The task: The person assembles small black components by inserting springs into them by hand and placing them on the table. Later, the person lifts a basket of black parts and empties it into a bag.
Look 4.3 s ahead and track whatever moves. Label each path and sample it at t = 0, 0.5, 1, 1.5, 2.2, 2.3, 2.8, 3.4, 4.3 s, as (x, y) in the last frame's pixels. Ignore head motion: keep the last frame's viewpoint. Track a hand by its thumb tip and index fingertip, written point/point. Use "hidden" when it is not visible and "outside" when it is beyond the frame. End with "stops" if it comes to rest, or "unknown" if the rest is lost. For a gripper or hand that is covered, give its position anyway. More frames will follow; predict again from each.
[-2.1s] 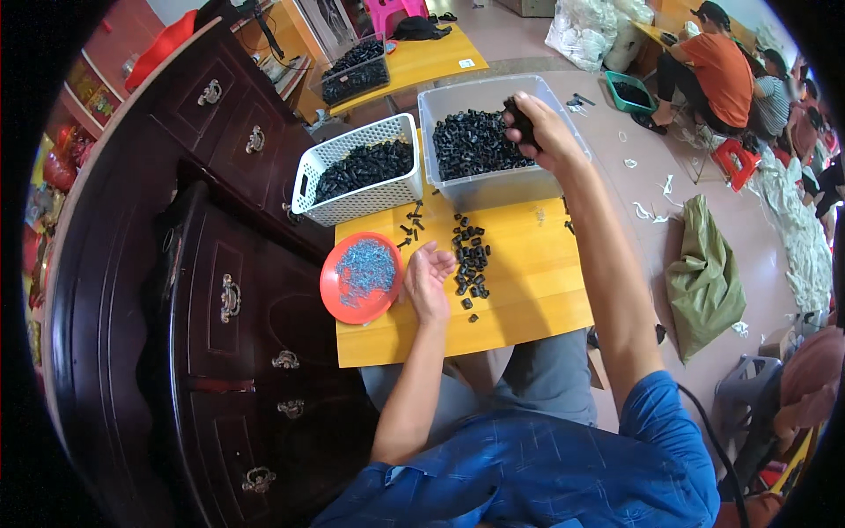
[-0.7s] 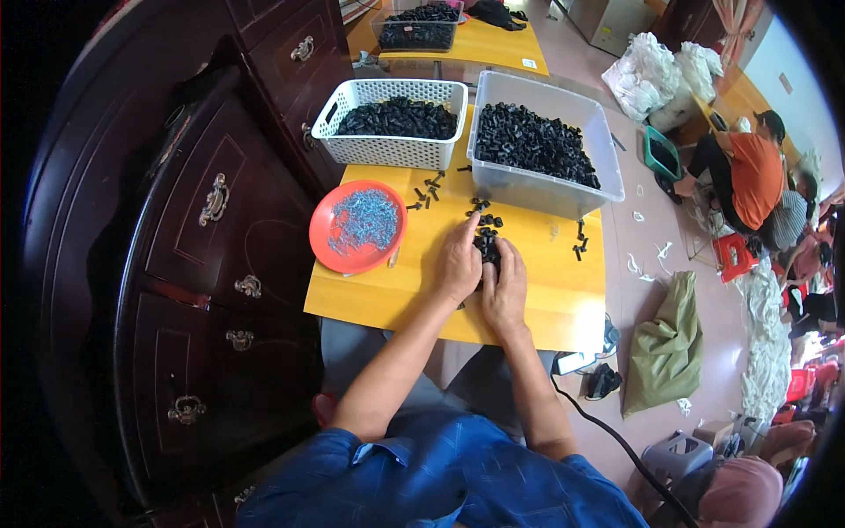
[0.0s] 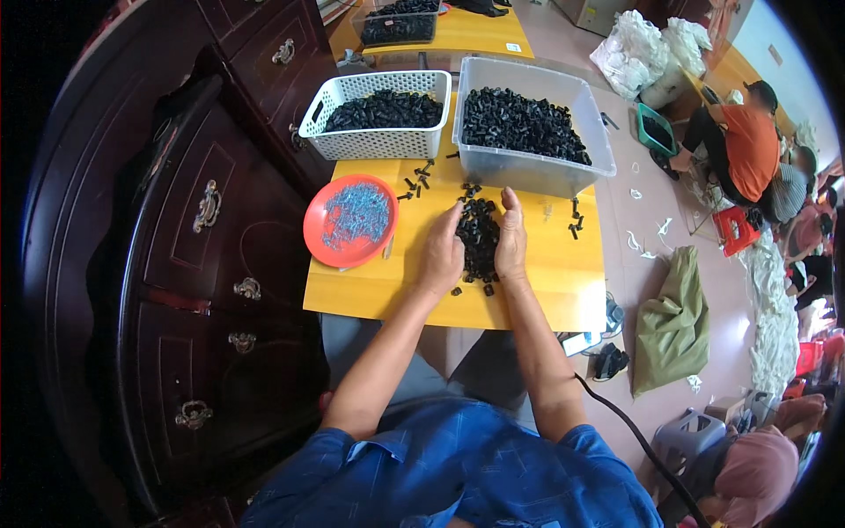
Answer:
left hand: (454, 239)/(459, 205) (462, 298)/(460, 277) (457, 293)/(460, 285) (459, 295)/(461, 287) (458, 295)/(459, 285) (453, 287)/(453, 273) (449, 273)/(452, 264) stops
right hand: (514, 210)/(511, 193) (562, 248)/(553, 230) (547, 237)/(551, 227) (548, 214)/(553, 214) (542, 237)/(551, 237) (531, 251)/(540, 253) (538, 255)/(541, 251) (473, 272)/(473, 267) (459, 277)/(460, 271)

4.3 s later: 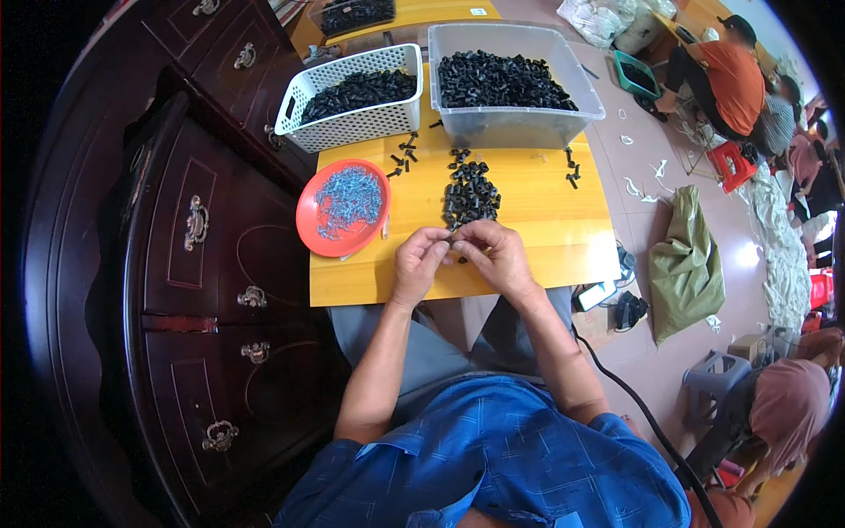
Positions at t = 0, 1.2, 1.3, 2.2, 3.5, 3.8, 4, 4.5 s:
small black plastic housing: (450, 242) (435, 237) (435, 237) (450, 245) (450, 244) (450, 243) (453, 242) (470, 239)
left hand: (445, 243)/(447, 235) (425, 239)/(429, 232) (427, 239)/(431, 232) (444, 247)/(445, 239) (446, 247)/(446, 239) (447, 246)/(447, 240) (447, 247)/(448, 243) (466, 263)/(463, 226)

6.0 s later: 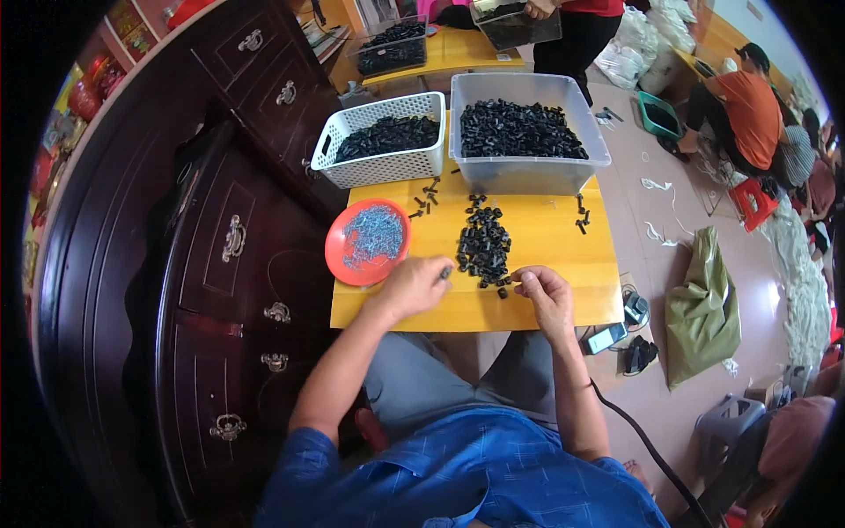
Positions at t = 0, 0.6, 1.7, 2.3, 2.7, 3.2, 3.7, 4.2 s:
left hand: (447, 279)/(448, 262) (429, 240)/(432, 218) (480, 291)/(482, 283) (477, 290)/(479, 283) (491, 294)/(495, 283) (515, 291)/(515, 282) (497, 281)/(495, 273) (462, 298)/(464, 289)
right hand: (525, 275)/(516, 276) (509, 290)/(514, 281) (513, 288)/(517, 281) (556, 204)/(560, 198) (553, 210)/(559, 210) (553, 255)/(556, 254) (547, 269)/(546, 263) (515, 281)/(513, 278)

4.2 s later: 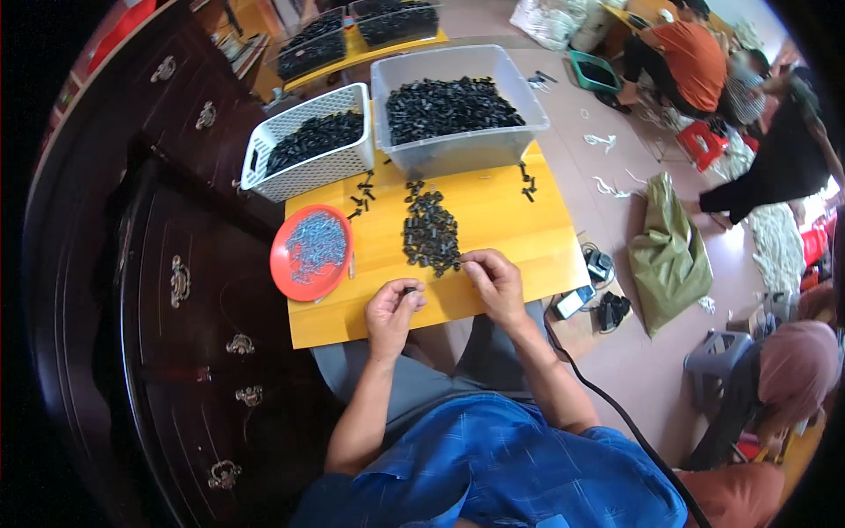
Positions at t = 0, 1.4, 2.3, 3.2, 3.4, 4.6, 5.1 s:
small black plastic housing: (408, 290) (430, 288) (416, 290) (405, 281) stops
small black plastic cap: hidden hidden hidden hidden hidden (449, 257) (482, 241)
right hand: (467, 265)/(464, 262) (444, 288)/(441, 284) (451, 279)/(456, 281) (424, 266)/(430, 258) (423, 269)/(429, 258) (456, 259)/(453, 252) (489, 245)/(489, 238)

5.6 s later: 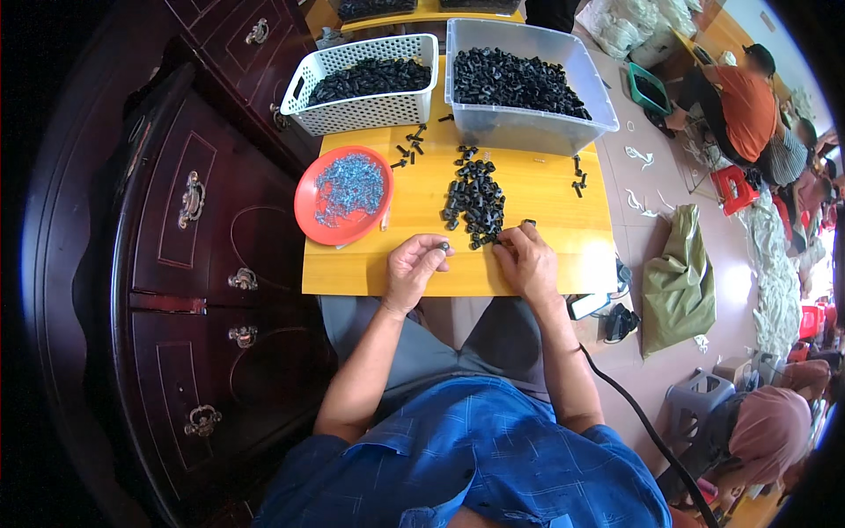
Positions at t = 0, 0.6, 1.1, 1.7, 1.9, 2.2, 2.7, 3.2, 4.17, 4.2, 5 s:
small black plastic housing: (445, 246) (446, 246) (448, 250) (454, 255) (453, 256) (457, 259) (465, 250) (463, 246) hidden hidden hidden
small black plastic insert: hidden (489, 246) (462, 250) (460, 255) (459, 256) (460, 258) (467, 251) (464, 246) hidden hidden hidden
right hand: (501, 248)/(505, 240) (489, 251)/(492, 248) (465, 252)/(463, 247) (463, 255)/(463, 252) (463, 257)/(465, 256) (464, 261)/(468, 261) (467, 260)/(465, 257) (513, 231)/(493, 237) (546, 228)/(530, 230) (547, 228)/(530, 230) (533, 238)/(520, 241)

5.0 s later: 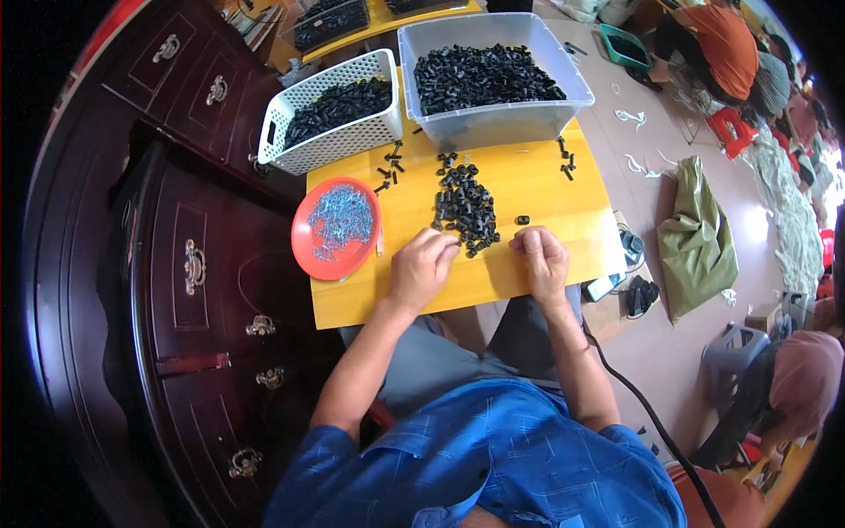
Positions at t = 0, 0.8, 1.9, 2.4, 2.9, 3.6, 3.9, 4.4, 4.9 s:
small black plastic housing: hidden (544, 234) (542, 237) (523, 267) (523, 295) (532, 287) (557, 242) (538, 241) (517, 258)
small black plastic insert: hidden hidden hidden hidden hidden hidden (494, 234) (494, 235) (510, 256)
left hand: (456, 249)/(455, 242) (497, 195)/(496, 183) (516, 241)/(515, 238) (510, 274)/(510, 269) (517, 300)/(518, 296) (507, 286)/(505, 275) (494, 242)/(494, 231) (496, 238)/(499, 232) (503, 258)/(506, 251)
right hand: (529, 233)/(517, 239) (543, 239)/(538, 228) (544, 239)/(545, 236) (535, 264)/(529, 260) (533, 292)/(529, 291) (544, 278)/(536, 279) (568, 236)/(557, 234) (549, 236)/(536, 235) (523, 259)/(520, 253)

